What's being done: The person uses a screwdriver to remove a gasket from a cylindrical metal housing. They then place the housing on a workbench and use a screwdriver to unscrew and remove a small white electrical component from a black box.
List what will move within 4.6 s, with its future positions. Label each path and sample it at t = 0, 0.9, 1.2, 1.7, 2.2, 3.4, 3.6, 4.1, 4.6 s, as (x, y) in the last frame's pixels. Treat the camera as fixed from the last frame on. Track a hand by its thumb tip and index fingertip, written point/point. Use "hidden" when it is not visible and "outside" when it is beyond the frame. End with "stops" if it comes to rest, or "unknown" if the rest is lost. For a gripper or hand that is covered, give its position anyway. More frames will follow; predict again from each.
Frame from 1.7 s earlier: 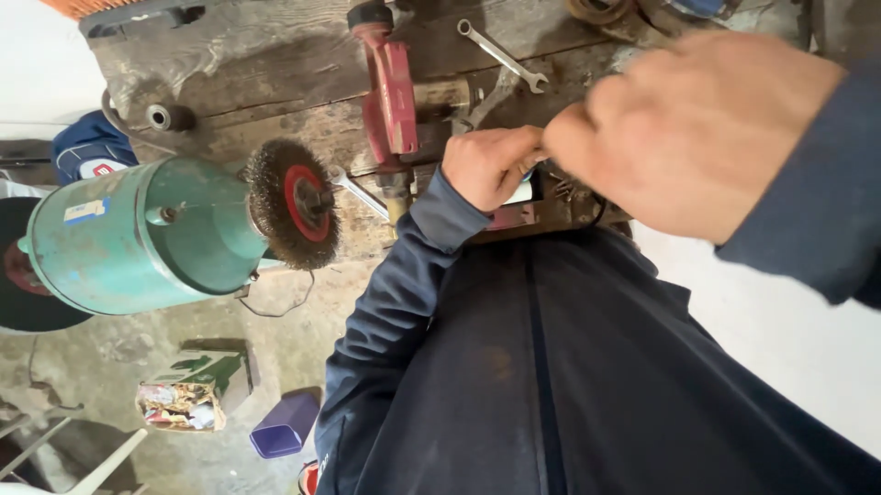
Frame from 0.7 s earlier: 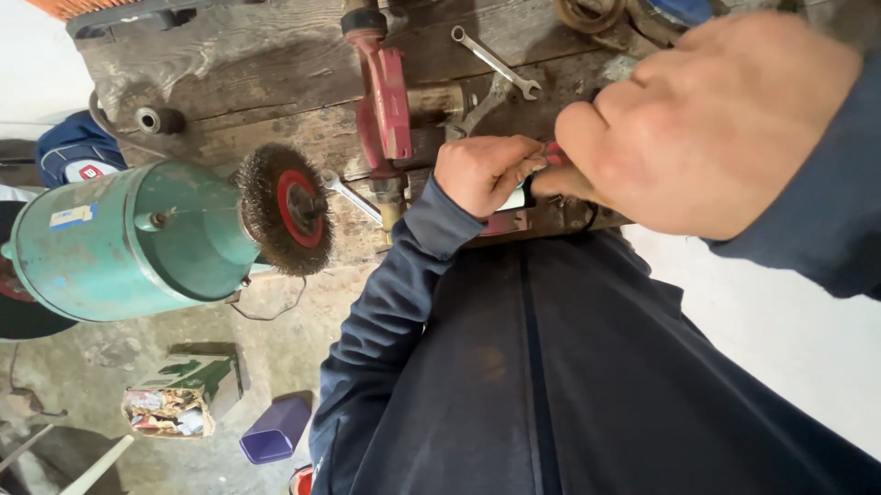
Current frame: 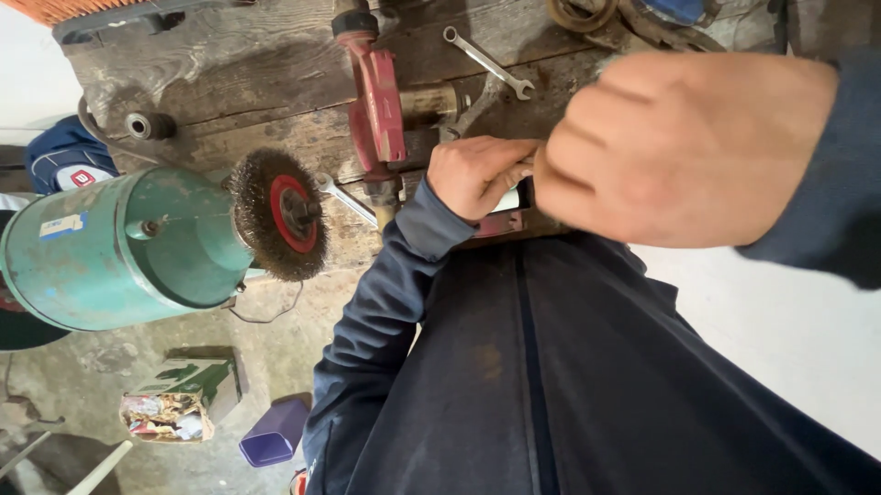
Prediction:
left hand: (529, 170)/(534, 144) (518, 171)/(520, 158) (517, 173)/(526, 157) (505, 174)/(516, 162) (508, 173)/(519, 156) (510, 167)/(505, 149) (507, 175)/(513, 154) (513, 166)/(509, 153) (503, 176)/(503, 161)
right hand: (593, 182)/(591, 159) (579, 222)/(599, 151) (602, 208)/(604, 187) (586, 203)/(587, 179) (584, 207)/(582, 182) (547, 190)/(576, 143) (552, 213)/(564, 179) (567, 186)/(579, 152) (559, 206)/(541, 138)

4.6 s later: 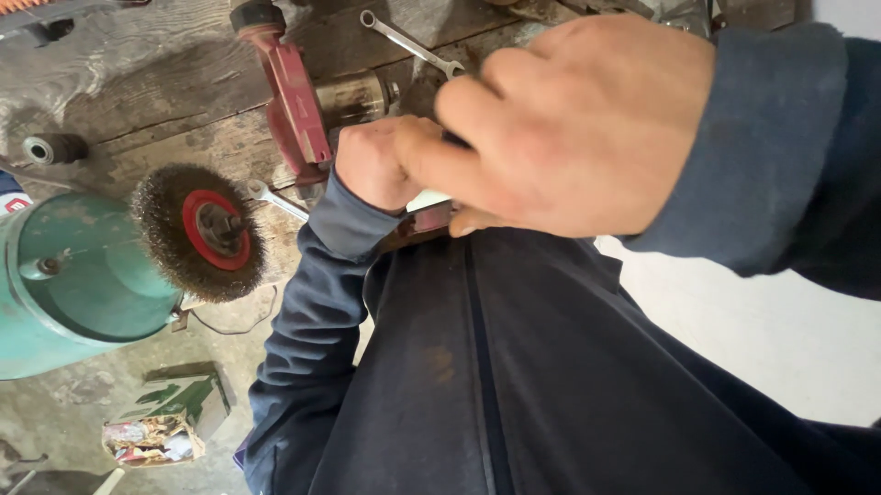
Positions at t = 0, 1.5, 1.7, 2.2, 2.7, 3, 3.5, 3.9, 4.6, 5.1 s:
red and black screwdriver: (454, 140) (642, 173) (638, 174) (641, 166) (649, 180) (596, 218) (550, 212) (532, 204) (501, 188) (497, 183)
left hand: (433, 160)/(431, 145) (453, 177)/(453, 171) (462, 169)/(467, 161) (517, 232)/(511, 224) (527, 226)/(520, 217) (454, 227)/(462, 204) (448, 198)/(436, 144) (444, 177)/(438, 154) (435, 169)/(435, 146) (434, 170)/(432, 147)
right hand: (463, 193)/(431, 122) (702, 179)/(720, 155) (694, 178)/(713, 156) (713, 174)/(734, 154) (751, 181)/(764, 152) (658, 236)/(680, 201) (600, 228)/(629, 180) (570, 212)/(604, 173) (517, 177)/(559, 159) (515, 170)/(556, 155)

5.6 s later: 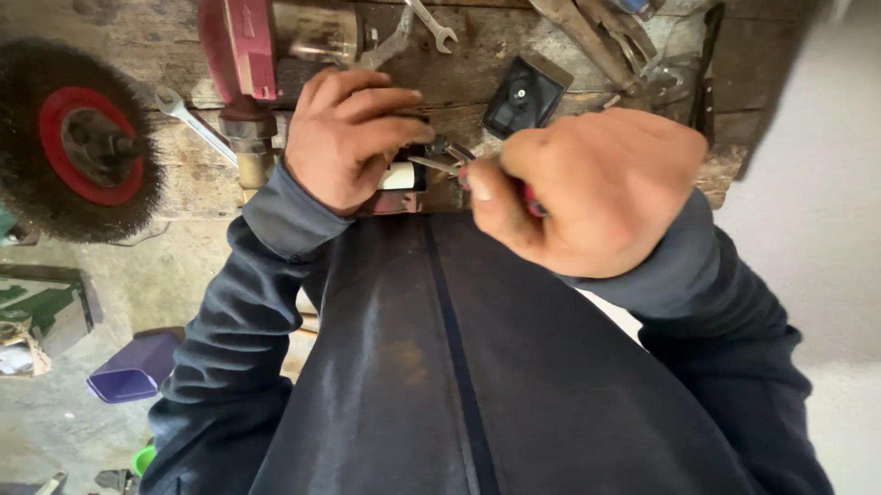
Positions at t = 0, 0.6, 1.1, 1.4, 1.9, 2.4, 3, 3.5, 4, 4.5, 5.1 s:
red and black screwdriver: (468, 176) (450, 170) (455, 165) (454, 160) (455, 188) (457, 195) (461, 206) (467, 207) (467, 192) (502, 190) (460, 188)
left hand: (397, 138)/(420, 119) (398, 162)/(417, 155) (395, 159)/(418, 155) (398, 162)/(417, 153) (445, 205)/(463, 164) (466, 192)/(461, 180) (461, 191)/(461, 170) (463, 191)/(462, 170) (462, 184)/(464, 158) stops
right hand: (466, 163)/(519, 162) (455, 146)/(506, 153) (463, 137)/(515, 152) (457, 122)/(518, 148) (516, 219)/(532, 201) (536, 246)/(461, 181) (547, 271)/(513, 210) (531, 267)/(510, 212) (518, 274)/(551, 207) (546, 254)/(589, 188) (529, 248)/(513, 185)

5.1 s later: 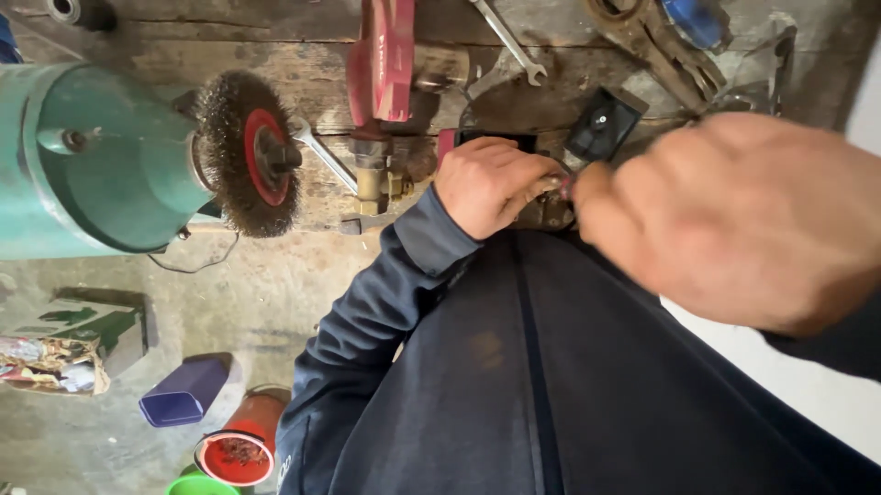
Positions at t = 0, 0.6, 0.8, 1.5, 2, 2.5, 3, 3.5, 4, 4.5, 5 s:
left hand: (547, 188)/(552, 168) (551, 190)/(560, 164) (549, 198)/(563, 168) (540, 193)/(544, 172) (539, 194)/(544, 176) (536, 194)/(543, 173) (536, 193)/(541, 175) (532, 195)/(543, 174) (526, 197)/(539, 175) (503, 194)/(525, 173) (515, 182)/(518, 169)
right hand: (629, 239)/(616, 186) (629, 257)/(632, 194) (643, 265)/(613, 193) (620, 257)/(599, 185) (624, 266)/(613, 194) (635, 243)/(588, 184) (636, 241)/(553, 188) (625, 223)/(602, 189) (619, 238)/(577, 206) (598, 242)/(605, 214) (580, 228)/(614, 199)

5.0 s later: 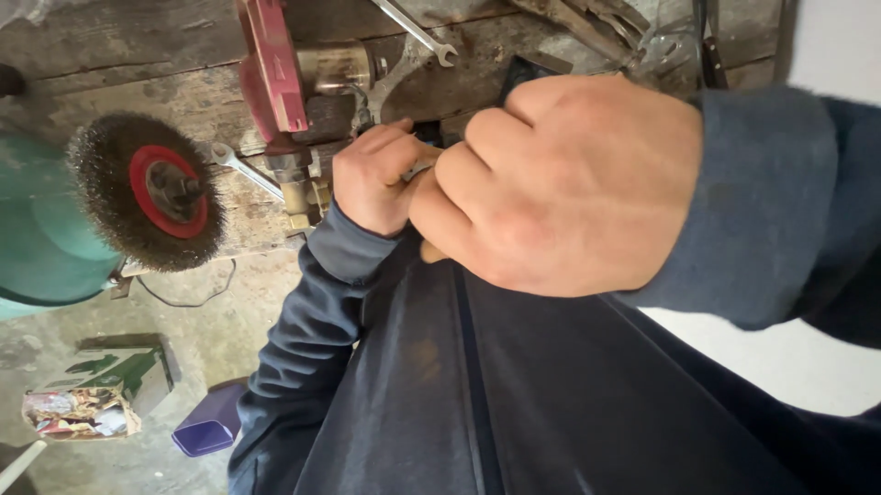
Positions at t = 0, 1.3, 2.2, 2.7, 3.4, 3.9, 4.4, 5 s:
red and black screwdriver: hidden hidden hidden hidden (493, 194) (719, 212) (717, 199) (706, 227)
left hand: (438, 164)/(437, 150) (424, 174)/(446, 146) (435, 179)/(439, 163) (432, 177)/(440, 154) (443, 203)/(458, 165) (485, 175)/(477, 175) (504, 178)/(510, 169) (516, 186)/(522, 182)
right hand: (463, 212)/(487, 174) (507, 182)/(477, 139) (514, 221)/(441, 185) (513, 217)/(486, 191) (581, 234)/(535, 189) (775, 269)/(781, 248) (756, 218)/(770, 238) (745, 236)/(797, 205)

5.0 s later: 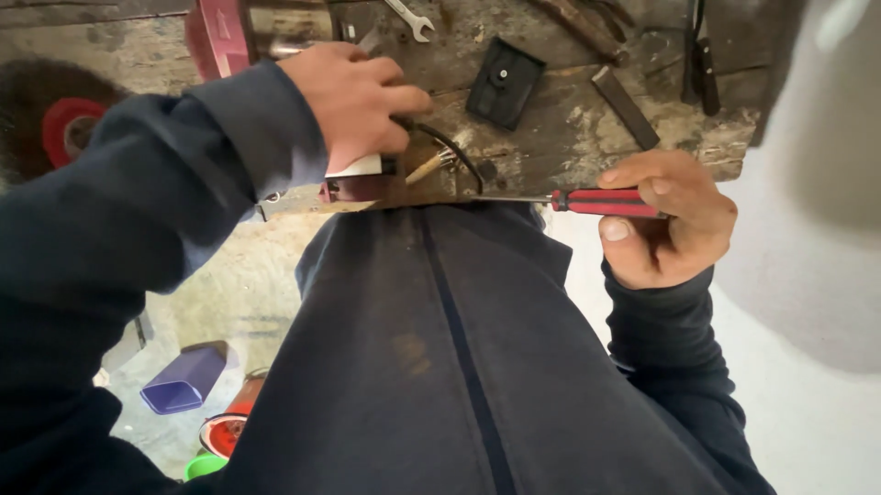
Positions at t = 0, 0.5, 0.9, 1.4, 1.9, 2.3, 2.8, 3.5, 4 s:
red and black screwdriver: (564, 201) (580, 194) (665, 196) (641, 194) (605, 177) (435, 147) (442, 157) (449, 171) (462, 181)
white cylindrical capacitor: (355, 166) (355, 166) (355, 166) (355, 166) (355, 166) (384, 123) (403, 124) (407, 126) (403, 140)
left hand: (378, 146)/(390, 143) (365, 135)/(371, 130) (365, 134)/(379, 120) (377, 134)/(385, 124) (367, 151)/(357, 127) (352, 135)/(328, 124) (357, 145)/(351, 108) (382, 205)/(340, 128) (362, 215)/(349, 141)
right hand: (609, 214)/(655, 177) (619, 203)/(667, 173) (727, 197)/(758, 142) (688, 186)/(699, 137) (581, 187)/(575, 160) (405, 146)/(412, 123) (387, 152)/(392, 107) (415, 189)/(412, 107) (431, 203)/(419, 127)

